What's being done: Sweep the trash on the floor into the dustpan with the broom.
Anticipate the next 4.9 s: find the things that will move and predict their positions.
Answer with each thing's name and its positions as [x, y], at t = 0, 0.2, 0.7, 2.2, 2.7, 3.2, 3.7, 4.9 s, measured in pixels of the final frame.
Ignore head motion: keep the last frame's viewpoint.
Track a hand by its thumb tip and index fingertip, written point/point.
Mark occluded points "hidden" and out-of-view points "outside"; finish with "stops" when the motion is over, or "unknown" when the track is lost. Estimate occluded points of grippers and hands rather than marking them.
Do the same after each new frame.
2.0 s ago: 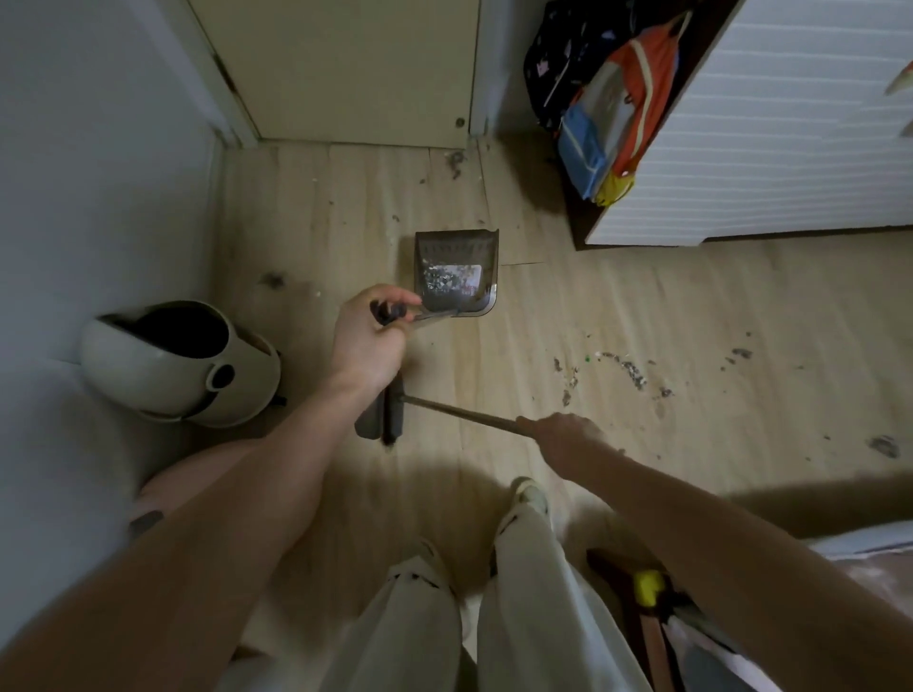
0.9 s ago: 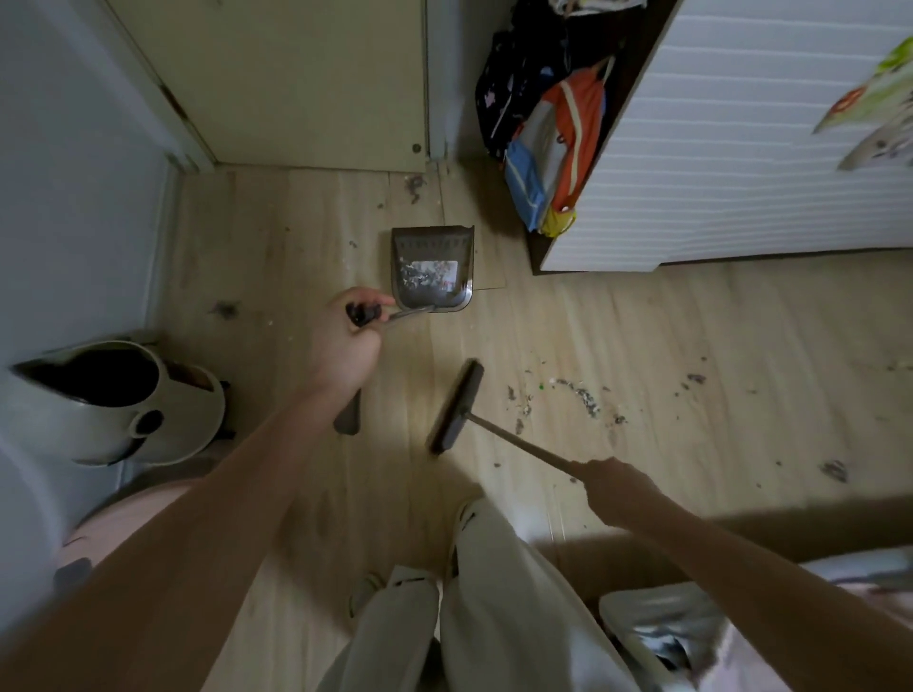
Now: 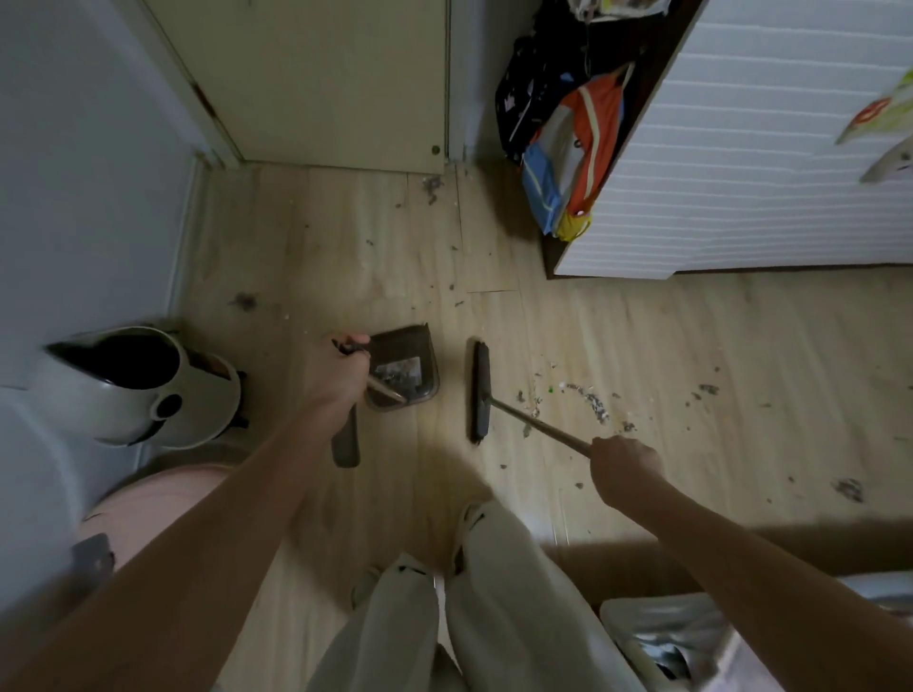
long-handled dark dustpan: [401, 367] [383, 387] [365, 378] [44, 76] [55, 53] [62, 41] [90, 40] [43, 20]
broom with dark head: [481, 392] [454, 385] [431, 361] [117, 219] [100, 197] [160, 192] [154, 201] [130, 170]
left hand: [360, 356]/[368, 340] [342, 377]/[352, 373] [380, 416]/[377, 413] outside [7, 115]/[6, 111] [17, 81]/[1, 78] [34, 67]/[46, 89] outside
right hand: [601, 452]/[602, 446] [590, 431]/[588, 429] [573, 389]/[573, 391] [217, 218]/[229, 226] [178, 224]/[184, 230] [244, 165]/[251, 179] [241, 177]/[251, 190] [212, 175]/[223, 189]

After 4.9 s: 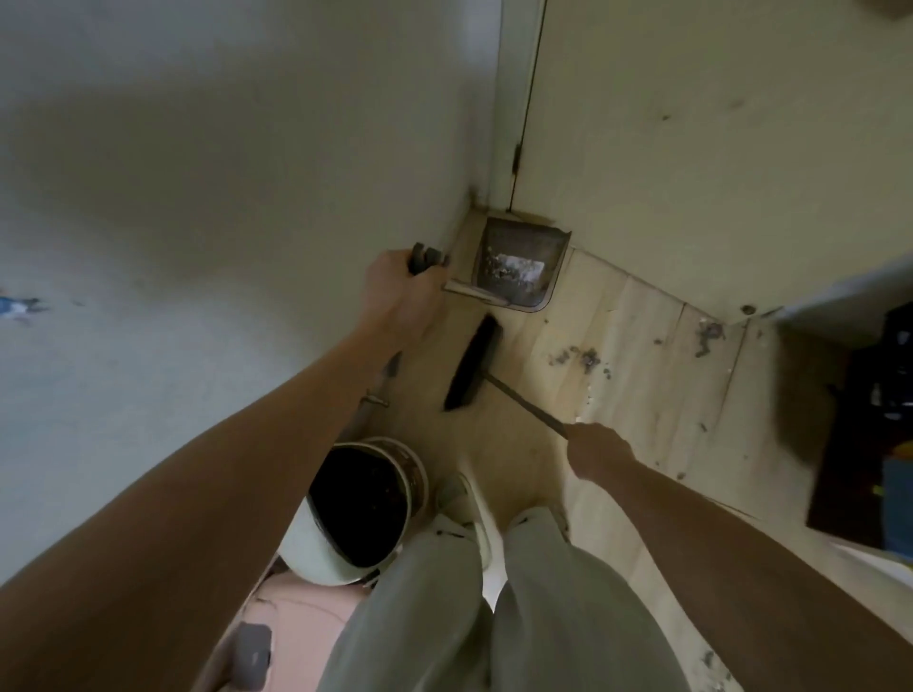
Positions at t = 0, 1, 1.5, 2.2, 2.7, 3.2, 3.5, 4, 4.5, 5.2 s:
long-handled dark dustpan: [519, 264] [645, 288] [813, 374] [837, 454] [897, 454] [900, 450] [796, 379] [597, 269] [510, 239] [583, 181]
broom with dark head: [474, 364] [616, 368] [763, 509] [787, 559] [816, 519] [831, 542] [650, 471] [465, 438] [414, 413] [664, 268]
clump of gray dust and debris: [585, 358] [606, 369] [729, 527] stops
left hand: [445, 266]/[440, 282] [593, 304]/[592, 317] [745, 359]/[732, 380] [783, 419]/[793, 443] [835, 421]/[846, 444] [825, 391]/[824, 412] [670, 378]/[667, 386] [477, 311]/[468, 325] [404, 295]/[400, 308] [516, 177]/[513, 197]
right hand: [578, 440]/[572, 442] [703, 471]/[691, 458] [898, 642]/[872, 622] outside/[903, 682] outside/[902, 641] outside [809, 562]/[787, 552] [554, 373]/[560, 384] [505, 344]/[511, 361] [764, 276]/[759, 282]

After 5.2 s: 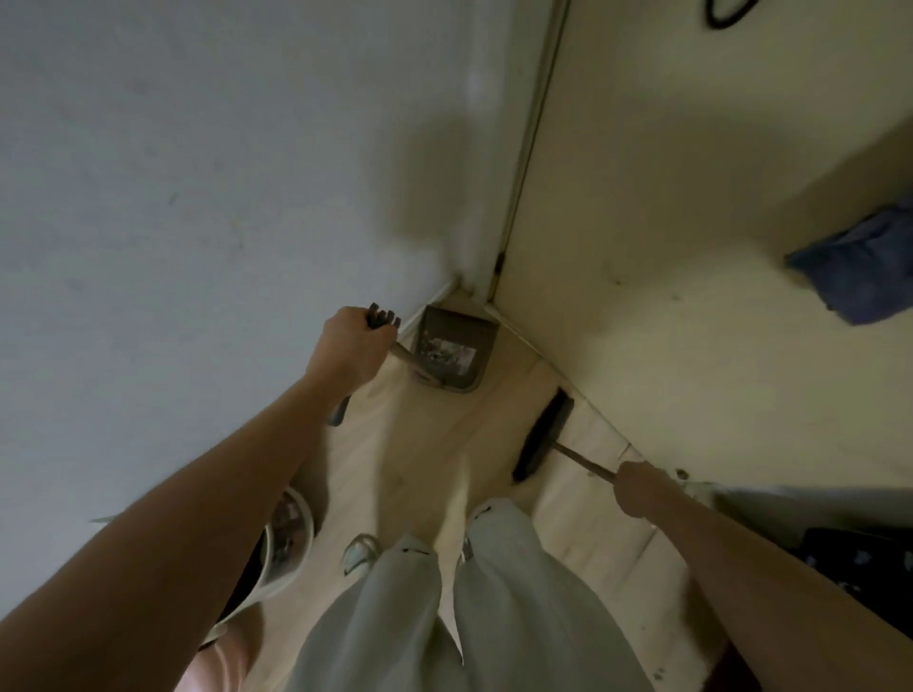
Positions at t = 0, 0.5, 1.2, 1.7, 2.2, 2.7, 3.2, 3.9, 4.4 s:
long-handled dark dustpan: [454, 350] [420, 415] [269, 515] [350, 428] [441, 333] [473, 325] [477, 383] [535, 440] [563, 462]
broom with dark head: [545, 437] [482, 389] [295, 453] [402, 361] [468, 284] [508, 303] [558, 400] [581, 440] [631, 494]
left hand: [389, 329]/[383, 345] [369, 385]/[346, 398] [213, 516]/[208, 507] [304, 391]/[293, 392] [402, 309]/[394, 311] [418, 301]/[414, 301] [450, 340]/[443, 349] [546, 413]/[553, 414] [630, 491]/[628, 493]
right hand: [623, 483]/[626, 484] [577, 366]/[581, 374] [340, 362]/[344, 363] [479, 296]/[479, 298] [554, 275]/[553, 284] [615, 358]/[606, 363] [641, 489]/[647, 514] [661, 564]/[650, 554] [723, 654]/[705, 632]

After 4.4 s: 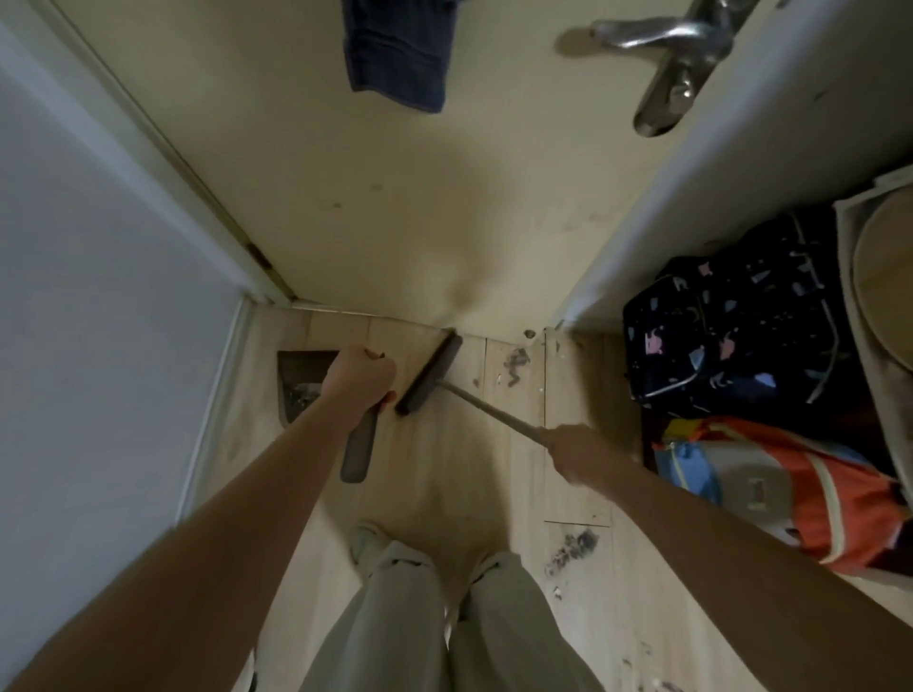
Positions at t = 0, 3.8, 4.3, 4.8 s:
long-handled dark dustpan: [304, 387] [545, 445] [489, 443] [512, 544]
broom with dark head: [431, 374] hidden [551, 462] [615, 658]
clump of gray dust and debris: [575, 548] [575, 548] [575, 548] [591, 612]
left hand: [384, 370]/[386, 372] [575, 393]/[575, 407] [489, 384]/[496, 397] [552, 472]/[554, 466]

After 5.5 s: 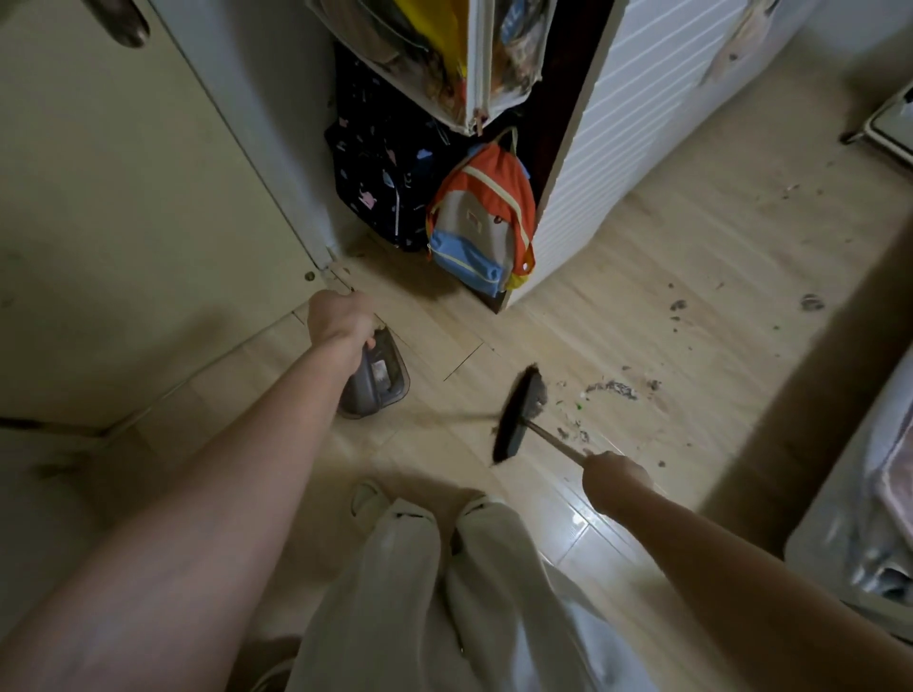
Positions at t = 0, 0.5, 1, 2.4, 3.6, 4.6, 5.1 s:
long-handled dark dustpan: [377, 374] [404, 353] [374, 381] [256, 532] [402, 360] [251, 248] [256, 213]
broom with dark head: [518, 415] [453, 349] [512, 388] [376, 513] [482, 362] [281, 228] [313, 198]
clump of gray dust and debris: [541, 398] [566, 398] stops
left hand: [355, 314]/[357, 315] [363, 319]/[377, 317] [322, 342]/[342, 342] [232, 541]/[230, 533] [352, 345]/[368, 339] [205, 226]/[214, 226] [225, 196]/[234, 199]
right hand: [599, 473]/[592, 464] [546, 409]/[537, 405] [598, 451]/[591, 444] [499, 501]/[497, 493] [602, 369]/[593, 370] [362, 201]/[364, 205] [377, 201]/[384, 209]

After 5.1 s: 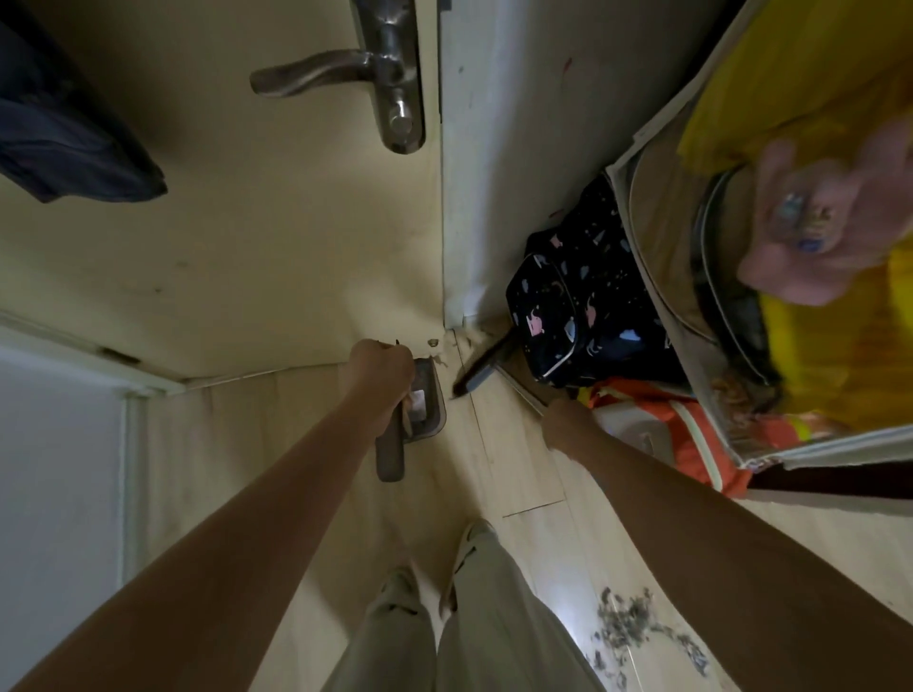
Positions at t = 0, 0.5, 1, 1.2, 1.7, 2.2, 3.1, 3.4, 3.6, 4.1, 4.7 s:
long-handled dark dustpan: [421, 401] [428, 460] [446, 540] [472, 581] outside outside outside outside outside outside outside
broom with dark head: [488, 362] [521, 441] [531, 537] [527, 548] outside outside outside outside outside outside outside
clump of gray dust and debris: [625, 621] [625, 621] [625, 621] [625, 621] [625, 621] [625, 621] [625, 621] [625, 621] [625, 621] [625, 621] [716, 629]
left hand: [400, 365]/[407, 372] [422, 406]/[432, 416] [444, 484]/[452, 493] [470, 529]/[480, 550] [587, 689]/[595, 687] outside outside outside outside outside outside
right hand: [559, 417]/[559, 414] [575, 553]/[576, 547] outside outside outside outside outside outside outside outside outside

